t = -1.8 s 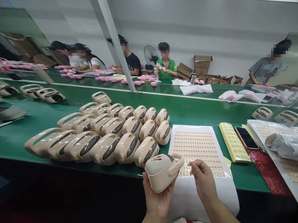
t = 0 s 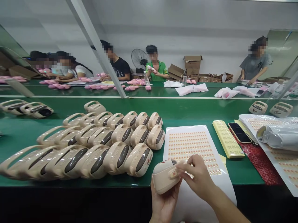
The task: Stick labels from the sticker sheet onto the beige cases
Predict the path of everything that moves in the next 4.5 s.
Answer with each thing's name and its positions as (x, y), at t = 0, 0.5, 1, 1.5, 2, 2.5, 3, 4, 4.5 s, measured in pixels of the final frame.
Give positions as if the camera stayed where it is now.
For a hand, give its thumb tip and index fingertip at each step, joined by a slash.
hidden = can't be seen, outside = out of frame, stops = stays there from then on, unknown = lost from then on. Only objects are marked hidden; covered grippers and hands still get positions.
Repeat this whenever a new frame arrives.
beige case with handle: (167, 175) (168, 175) (167, 172) (174, 172) (179, 176) (178, 173) (178, 169) (193, 113) (194, 114)
left hand: (156, 173)/(166, 162) (158, 172)/(167, 166) (158, 165)/(168, 159) (178, 189)/(160, 155) (177, 192)/(169, 160) (178, 187)/(170, 157) (178, 181)/(171, 154) unknown
right hand: (180, 170)/(176, 167) (183, 171)/(182, 176) (183, 172)/(179, 175) (186, 155)/(183, 147) (183, 169)/(178, 160) (186, 168)/(180, 167) (178, 160)/(176, 140) (193, 105)/(193, 104) (195, 109)/(195, 107)

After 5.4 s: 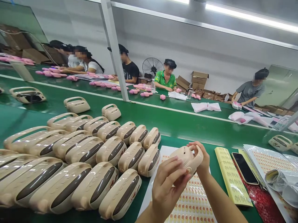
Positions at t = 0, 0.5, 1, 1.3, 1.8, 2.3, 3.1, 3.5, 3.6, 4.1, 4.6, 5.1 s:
beige case with handle: (186, 160) (191, 135) (199, 131) (206, 133) stops
beige case with handle: (121, 195) (121, 195) (121, 195) (122, 196) (169, 183) (167, 217) (173, 209) (181, 216) (181, 219) (181, 221) (179, 222) (178, 222)
left hand: (184, 174)/(186, 172) (175, 213)/(178, 199) outside outside outside outside/(163, 209) (156, 213)/(171, 194) (163, 211)/(183, 208) (164, 212)/(183, 209) (166, 214)/(183, 212) (164, 215)/(185, 209) outside/(179, 198)
right hand: (192, 149)/(190, 145) (200, 130)/(196, 125) (197, 127)/(196, 122) (119, 189)/(113, 188) (170, 161)/(164, 165) (190, 193)/(185, 191) outside outside outside outside (193, 217)/(197, 193) (209, 207)/(207, 185)

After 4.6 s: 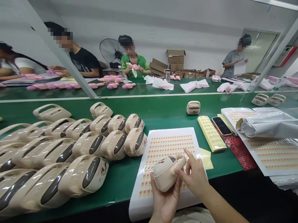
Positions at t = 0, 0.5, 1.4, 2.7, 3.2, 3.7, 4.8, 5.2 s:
beige case with handle: (168, 173) (169, 174) (172, 179) (177, 106) (186, 107) stops
beige case with handle: (135, 142) (135, 142) (135, 142) (135, 142) (135, 142) (159, 158) (168, 165) (168, 164)
left hand: (154, 173)/(170, 163) (170, 195)/(167, 159) (175, 199)/(166, 163) unknown
right hand: (178, 166)/(182, 152) (186, 154)/(185, 142) (180, 172)/(171, 172) (176, 101)/(177, 102) (148, 125)/(139, 122) (154, 137)/(159, 145) (181, 162)/(184, 172) (180, 162)/(180, 171)

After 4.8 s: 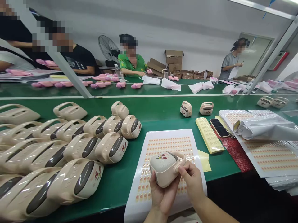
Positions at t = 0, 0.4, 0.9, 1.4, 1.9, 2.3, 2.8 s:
beige case with handle: (166, 168) (166, 167) (165, 168) (165, 168) (168, 175) (170, 180) (170, 181)
left hand: (156, 171)/(162, 162) (155, 169)/(164, 159) (154, 170)/(164, 157) (152, 169)/(166, 157) unknown
right hand: (180, 166)/(183, 175) (178, 165)/(178, 174) (176, 166)/(174, 171) (174, 162)/(178, 150) (179, 156)/(177, 145) (173, 173)/(167, 163) (175, 170)/(169, 169)

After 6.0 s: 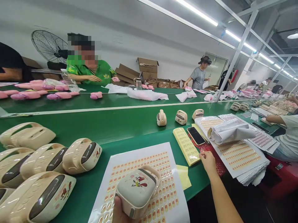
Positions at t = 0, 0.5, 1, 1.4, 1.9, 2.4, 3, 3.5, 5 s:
beige case with handle: (138, 191) (142, 191) (148, 186) (147, 185) (144, 183) (142, 180) (141, 181) (140, 182) (144, 183)
left hand: (114, 198)/(132, 178) (122, 188)/(137, 178) (145, 177)/(142, 166) (144, 175)/(142, 165) (141, 173)/(138, 165) (144, 176)/(134, 163) (140, 171)/(136, 161) (140, 171)/(136, 162) (138, 174)/(137, 165)
right hand: (200, 153)/(200, 155) (202, 150)/(202, 153) (154, 185)/(156, 187) (156, 183)/(156, 188) (164, 176)/(160, 172) (158, 179)/(158, 169) (158, 190)/(152, 189) (150, 182)/(154, 165) (163, 168)/(166, 154)

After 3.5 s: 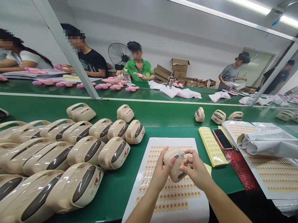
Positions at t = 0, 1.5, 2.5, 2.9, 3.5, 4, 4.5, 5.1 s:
beige case with handle: (176, 164) (177, 167) (160, 175) (156, 176) (165, 178) (165, 178) (167, 178) (171, 188)
left hand: (173, 156)/(168, 147) (172, 157)/(169, 150) (145, 173)/(151, 161) (140, 177)/(145, 165) (151, 176)/(161, 168) (153, 177)/(163, 169) (157, 177)/(164, 169) (170, 207)/(167, 167)
right hand: (181, 167)/(184, 154) (191, 160)/(193, 148) (215, 162)/(215, 156) (186, 207)/(180, 204) (175, 176)/(177, 185) (178, 175)/(177, 184) (177, 169)/(185, 160) (177, 178)/(176, 169)

